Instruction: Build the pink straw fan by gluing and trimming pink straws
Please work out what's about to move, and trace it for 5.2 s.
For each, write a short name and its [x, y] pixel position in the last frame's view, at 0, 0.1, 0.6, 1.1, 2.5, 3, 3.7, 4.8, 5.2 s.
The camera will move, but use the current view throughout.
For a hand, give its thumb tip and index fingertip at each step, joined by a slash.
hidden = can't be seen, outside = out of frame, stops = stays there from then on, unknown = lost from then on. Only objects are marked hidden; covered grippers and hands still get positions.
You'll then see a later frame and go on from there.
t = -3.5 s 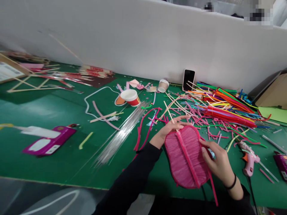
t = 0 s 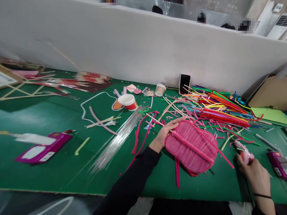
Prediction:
pink oval fan with wooden handle: [192, 147] [192, 146] [190, 145] [189, 143] [189, 143] [189, 142] stops
pink hot glue gun: [245, 153] [249, 154] [239, 139] [226, 134] [228, 134] [230, 135] [232, 136] [235, 139] [235, 140]
right hand: [238, 156]/[246, 165] [242, 157]/[249, 164] [232, 144]/[239, 150] [221, 140]/[227, 150] [224, 142]/[229, 151] [226, 143]/[230, 151] [228, 143]/[232, 151] [232, 147]/[235, 154] [232, 147]/[234, 154]

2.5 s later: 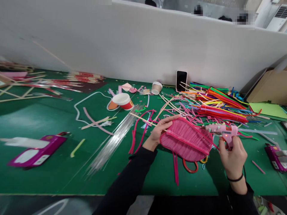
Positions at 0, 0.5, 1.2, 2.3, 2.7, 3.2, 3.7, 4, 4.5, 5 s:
pink oval fan with wooden handle: [187, 140] [186, 140] [186, 139] [186, 139] [185, 139] [185, 138] [184, 137] [186, 134] [190, 137] [191, 139]
pink hot glue gun: [225, 131] [227, 131] [229, 133] [232, 135] [232, 136] [232, 136] [239, 137] [235, 139] [240, 139] [240, 139]
left hand: [174, 122]/[179, 116] [174, 122]/[179, 116] [174, 122]/[179, 116] [173, 121]/[177, 115] [172, 121]/[177, 115] [173, 121]/[177, 114] [172, 119]/[176, 114] [172, 119]/[176, 111] [175, 125]/[179, 115] [175, 128]/[178, 115]
right hand: [222, 138]/[227, 147] [224, 139]/[228, 147] [226, 139]/[230, 147] [230, 142]/[232, 150] [230, 143]/[232, 149] [231, 144]/[232, 149] [232, 142]/[238, 150] [230, 141]/[238, 144] [215, 145]/[214, 139] [228, 146]/[218, 141]

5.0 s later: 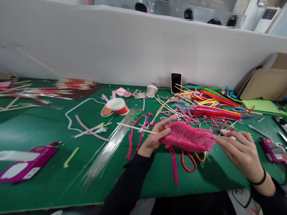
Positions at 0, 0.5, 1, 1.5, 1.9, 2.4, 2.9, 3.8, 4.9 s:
pink oval fan with wooden handle: [188, 138] [188, 138] [188, 137] [189, 139] [190, 139] [188, 138] [188, 138] [188, 138] [181, 146]
left hand: [171, 129]/[175, 116] [171, 129]/[176, 117] [170, 129]/[176, 117] [170, 127]/[176, 119] [170, 127]/[176, 119] [171, 126]/[175, 119] [170, 126]/[175, 120] [170, 126]/[175, 120] [129, 162]/[123, 171]
right hand: [223, 142]/[213, 138] [221, 136]/[215, 133] [218, 135]/[214, 133] [218, 135]/[215, 131] [218, 140]/[215, 137] [215, 140]/[213, 137] [215, 141]/[212, 137] [216, 142]/[210, 137] [206, 148]/[199, 145]

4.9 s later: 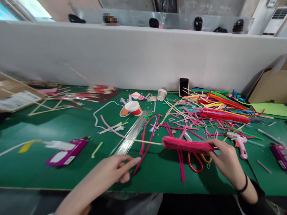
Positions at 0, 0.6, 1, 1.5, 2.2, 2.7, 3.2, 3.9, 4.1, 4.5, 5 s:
pink oval fan with wooden handle: [188, 145] [187, 139] [182, 138] stops
left hand: [143, 156]/[137, 164] [181, 129]/[182, 116] [178, 130]/[173, 116] [176, 131]/[170, 116] [176, 131]/[170, 117] [177, 131]/[168, 116] [180, 131]/[172, 117] [177, 134]/[171, 119] [180, 137]/[170, 122] [181, 136]/[169, 119] [181, 136]/[171, 120]
right hand: [211, 148]/[205, 145] [204, 140]/[203, 131] [208, 145]/[204, 141] [205, 145]/[201, 143] stops

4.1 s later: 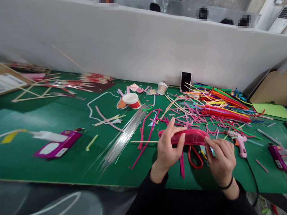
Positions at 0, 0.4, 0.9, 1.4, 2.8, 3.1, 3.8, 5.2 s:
pink oval fan with wooden handle: [186, 137] [186, 137] [186, 137] [186, 136] [186, 137] [187, 138] [190, 132] [188, 129]
left hand: [183, 134]/[174, 118] [184, 133]/[173, 115] [184, 133]/[176, 116] [190, 130]/[186, 113] [196, 132]/[191, 111] [196, 133]/[191, 111] [196, 119]/[192, 102] [197, 112]/[198, 106]
right hand: [207, 143]/[206, 141] [207, 142]/[205, 141] [207, 143]/[205, 140] [208, 143]/[205, 140] [207, 145]/[206, 141] [210, 147]/[212, 142] [231, 142]/[243, 146] unknown

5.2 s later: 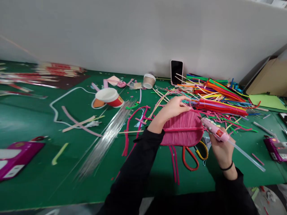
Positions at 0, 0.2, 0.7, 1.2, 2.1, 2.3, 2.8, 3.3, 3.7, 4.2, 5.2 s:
pink hot glue gun: hidden [215, 129] [214, 127] [216, 128] [220, 135] [221, 136] [219, 133] [219, 133] [221, 135] [220, 135] [222, 142]

